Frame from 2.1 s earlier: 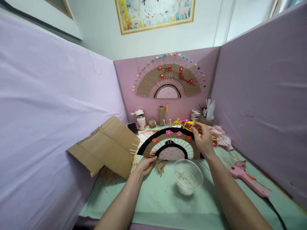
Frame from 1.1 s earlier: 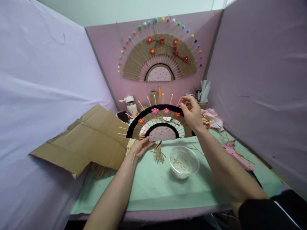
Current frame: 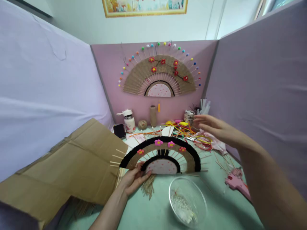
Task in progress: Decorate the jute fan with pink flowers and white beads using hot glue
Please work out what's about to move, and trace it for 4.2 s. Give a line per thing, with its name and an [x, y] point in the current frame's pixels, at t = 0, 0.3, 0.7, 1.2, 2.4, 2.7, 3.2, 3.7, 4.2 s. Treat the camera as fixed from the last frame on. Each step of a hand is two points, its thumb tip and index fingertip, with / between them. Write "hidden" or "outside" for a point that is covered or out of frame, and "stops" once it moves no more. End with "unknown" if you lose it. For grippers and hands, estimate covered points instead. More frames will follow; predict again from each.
black-trimmed jute fan with flowers: [162, 155] [162, 163] [165, 170] [163, 165] [161, 153] [165, 153] stops
tall jute twine spool: [153, 116] [153, 116] [153, 115] [167, 116] [181, 137] stops
left hand: [142, 164]/[142, 163] [141, 166]/[140, 162] [139, 167]/[139, 162] [141, 166]/[141, 162] [143, 164]/[144, 163] [145, 164]/[148, 160] [141, 173]/[142, 170] [142, 175]/[144, 171] [145, 173]/[141, 166]
right hand: [195, 123]/[189, 117] [161, 111]/[160, 109] [153, 111]/[152, 109] [169, 111]/[171, 109] [194, 141]/[192, 139] [196, 136]/[195, 137] [195, 135]/[192, 134] [195, 134]/[191, 132] [194, 134]/[190, 130]

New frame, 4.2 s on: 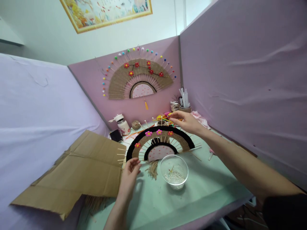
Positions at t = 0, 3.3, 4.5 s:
pink hot glue gun: [212, 151] hidden [213, 158]
left hand: [141, 163]/[137, 158] [179, 162]/[181, 162] [147, 158]/[148, 153]

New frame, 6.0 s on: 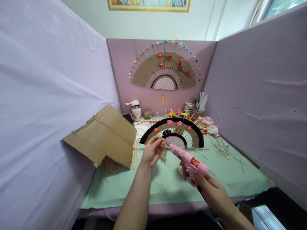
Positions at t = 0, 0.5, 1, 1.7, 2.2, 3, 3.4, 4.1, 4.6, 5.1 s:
pink hot glue gun: [190, 163] [189, 165] [190, 166] [190, 166] [189, 165] [192, 166] [190, 168] [190, 168] [187, 169] [187, 170]
left hand: [161, 139]/[160, 138] [161, 140]/[160, 138] [161, 141]/[160, 139] [161, 142]/[160, 142] [163, 142]/[161, 140] [162, 140]/[161, 139] [164, 140]/[163, 140] [161, 140]/[160, 140] [163, 142]/[164, 144] [163, 143]/[164, 145]
right hand: [195, 170]/[182, 168] [194, 173]/[181, 173] [194, 173]/[181, 173] [194, 175]/[181, 172] [192, 173]/[181, 171] [196, 174]/[183, 174] [192, 176]/[181, 172] [193, 176]/[183, 176] [190, 176]/[183, 175] [190, 177]/[184, 179]

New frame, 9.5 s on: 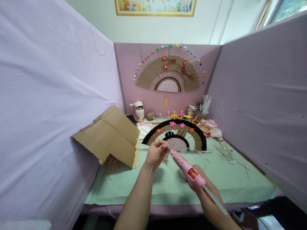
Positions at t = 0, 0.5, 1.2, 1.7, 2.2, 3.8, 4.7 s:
pink hot glue gun: [189, 171] [189, 171] [189, 171] [189, 171] [189, 171] [224, 167] hidden
small white bead: [166, 145] [167, 145] [167, 145] [167, 146] [167, 146] [156, 136] [146, 120]
left hand: [166, 144]/[167, 147] [166, 145]/[167, 147] [167, 145]/[167, 147] [167, 145]/[167, 147] [167, 145]/[167, 147] [156, 135]/[154, 136] [146, 121]/[145, 121]
right hand: [193, 177]/[187, 182] [193, 178]/[188, 183] [193, 179]/[189, 183] [193, 180]/[189, 183] [193, 180]/[189, 183] [221, 168]/[210, 160] unknown

